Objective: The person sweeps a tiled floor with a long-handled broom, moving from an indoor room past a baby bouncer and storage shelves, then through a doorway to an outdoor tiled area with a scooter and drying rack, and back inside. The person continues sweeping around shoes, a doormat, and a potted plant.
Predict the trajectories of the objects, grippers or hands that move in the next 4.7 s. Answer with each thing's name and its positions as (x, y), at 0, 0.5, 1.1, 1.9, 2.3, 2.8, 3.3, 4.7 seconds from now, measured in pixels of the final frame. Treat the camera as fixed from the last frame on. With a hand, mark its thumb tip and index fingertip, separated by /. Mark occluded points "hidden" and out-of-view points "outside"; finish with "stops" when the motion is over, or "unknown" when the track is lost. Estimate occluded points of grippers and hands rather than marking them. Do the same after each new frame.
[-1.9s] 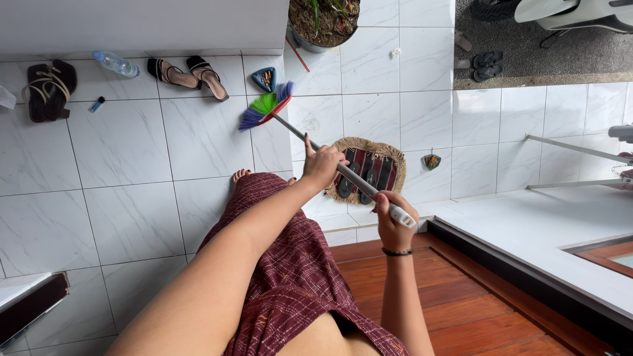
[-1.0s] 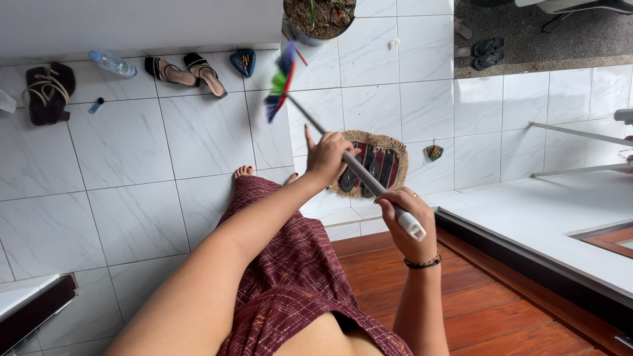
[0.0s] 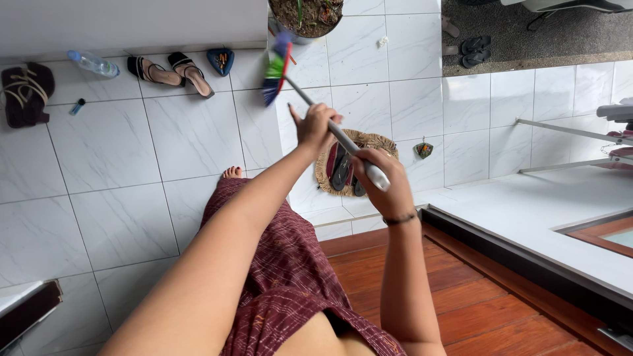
long-handled broom with purple and green bristles: (314, 106) (331, 114) (329, 72) (375, 82) (413, 145) (360, 173) (360, 166) (483, 105)
left hand: (339, 114)/(335, 126) (348, 129)/(347, 127) (330, 110)/(330, 108) (372, 107)/(366, 107) (401, 191)/(395, 184) (341, 192)/(340, 191) (340, 191)/(334, 188) (470, 146)/(464, 143)
right hand: (352, 163)/(353, 158) (356, 166)/(358, 162) (349, 101)/(351, 98) (387, 93)/(389, 88) (417, 199)/(418, 197) (365, 192)/(364, 191) (366, 179)/(367, 178) (524, 132)/(512, 139)

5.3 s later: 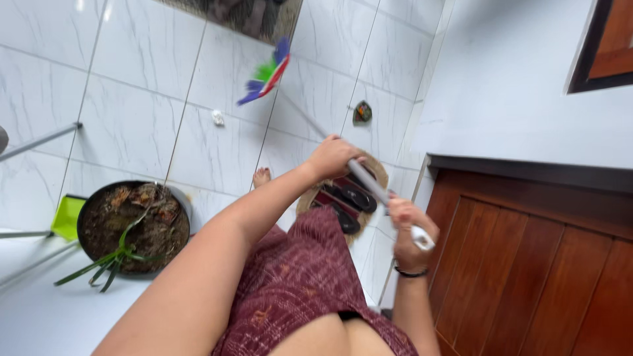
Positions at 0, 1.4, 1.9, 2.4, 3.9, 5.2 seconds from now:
long-handled broom with purple and green bristles: (330, 142) (241, 55) (250, 61) outside outside outside
left hand: (357, 170)/(357, 168) (258, 57)/(255, 65) (278, 44)/(280, 58) outside/(241, 7) outside outside
right hand: (399, 217)/(390, 225) (278, 57)/(293, 51) (310, 2)/(318, 6) outside outside outside

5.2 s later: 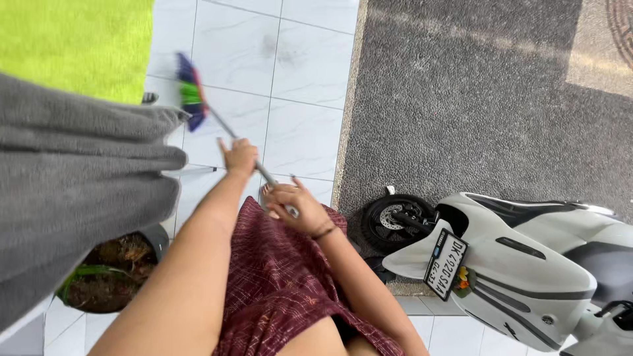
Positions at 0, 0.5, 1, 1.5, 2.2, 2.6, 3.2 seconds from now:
long-handled broom with purple and green bristles: (240, 145) (384, 90) (209, 17) (419, 9) (258, 36) outside outside
left hand: (259, 155)/(261, 156) (385, 118)/(380, 118) (231, 55)/(220, 48) (420, 45)/(422, 46) (281, 70)/(283, 71) (292, 15)/(296, 17) outside
right hand: (271, 206)/(278, 208) (373, 121)/(388, 122) (259, 35)/(270, 38) (423, 21)/(432, 22) (329, 47)/(332, 54) outside outside

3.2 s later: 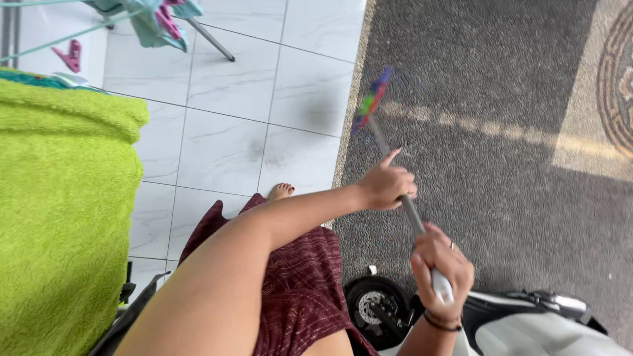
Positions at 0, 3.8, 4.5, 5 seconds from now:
long-handled broom with purple and green bristles: (396, 174) outside outside outside
right hand: (409, 252)/(414, 257) outside (412, 4)/(407, 12) outside

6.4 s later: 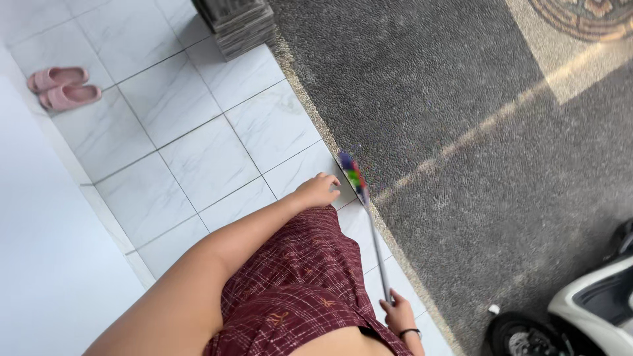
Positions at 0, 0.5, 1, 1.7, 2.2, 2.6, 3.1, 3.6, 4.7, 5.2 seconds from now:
long-handled broom with purple and green bristles: (377, 247) (391, 281) (394, 276) (469, 303) outside outside outside outside outside outside
left hand: (338, 194)/(338, 185) (401, 211)/(402, 201) (438, 208)/(441, 203) (467, 305)/(464, 311) (434, 350)/outside outside outside outside outside outside
right hand: (375, 297)/(387, 282) (383, 316)/(391, 307) (377, 289)/(378, 289) outside outside outside outside outside outside outside

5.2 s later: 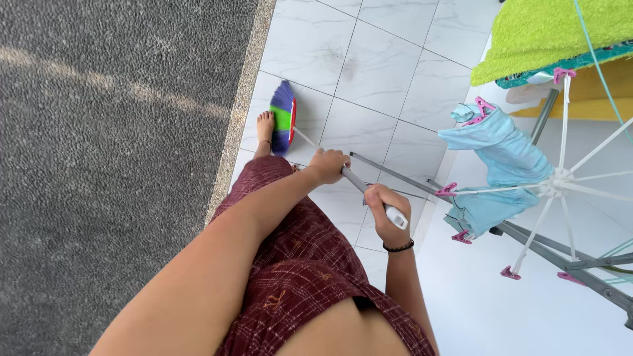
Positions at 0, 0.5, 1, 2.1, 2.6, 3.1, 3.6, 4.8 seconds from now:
long-handled broom with purple and green bristles: (331, 160) (350, 159) (352, 179) (307, 132) (309, 79) (336, 78) (303, 78) (361, 32)
left hand: (345, 175)/(348, 171) (368, 180)/(376, 177) (363, 188)/(369, 184) (315, 144)/(324, 139) (317, 106)/(322, 108) (361, 106)/(363, 108) (314, 106)/(321, 107) (370, 78)/(374, 78)
right hand: (376, 196)/(374, 207) (422, 214)/(423, 222) (354, 236)/(364, 242) (372, 173)/(368, 185) (333, 101)/(334, 115) (445, 104)/(434, 132) (322, 73)/(326, 81) (387, 44)/(384, 51)

